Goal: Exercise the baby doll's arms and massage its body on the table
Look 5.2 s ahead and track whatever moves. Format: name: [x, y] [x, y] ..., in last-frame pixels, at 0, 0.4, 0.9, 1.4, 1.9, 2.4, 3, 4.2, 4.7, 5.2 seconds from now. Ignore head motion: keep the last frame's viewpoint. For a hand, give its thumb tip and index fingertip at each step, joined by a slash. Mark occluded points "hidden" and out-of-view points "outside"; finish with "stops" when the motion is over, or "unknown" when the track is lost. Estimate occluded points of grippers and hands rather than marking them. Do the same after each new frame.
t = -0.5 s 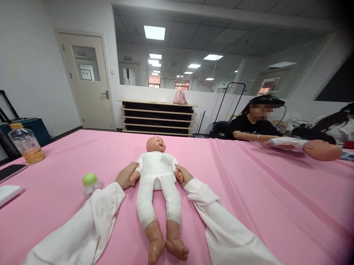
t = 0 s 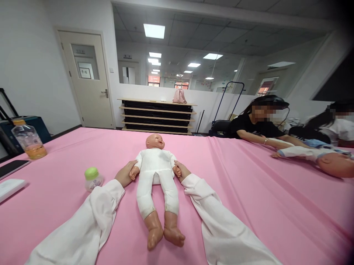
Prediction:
left hand: [134, 174]/[138, 163] [138, 170]/[141, 159] [141, 151]/[141, 149] [143, 152]/[143, 148] [143, 152]/[137, 143] [135, 153]/[130, 145] [136, 153]/[126, 147] [142, 154]/[139, 143] unknown

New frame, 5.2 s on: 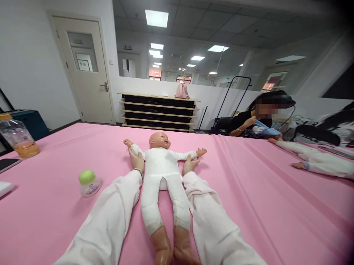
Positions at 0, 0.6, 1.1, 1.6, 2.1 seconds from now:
left hand: [139, 152]/[128, 146] [142, 151]/[136, 141] [150, 153]/[156, 147] unknown
right hand: [190, 155]/[198, 153] [178, 153]/[177, 144] [167, 156]/[161, 150] [183, 153]/[187, 146] [192, 152]/[197, 151]

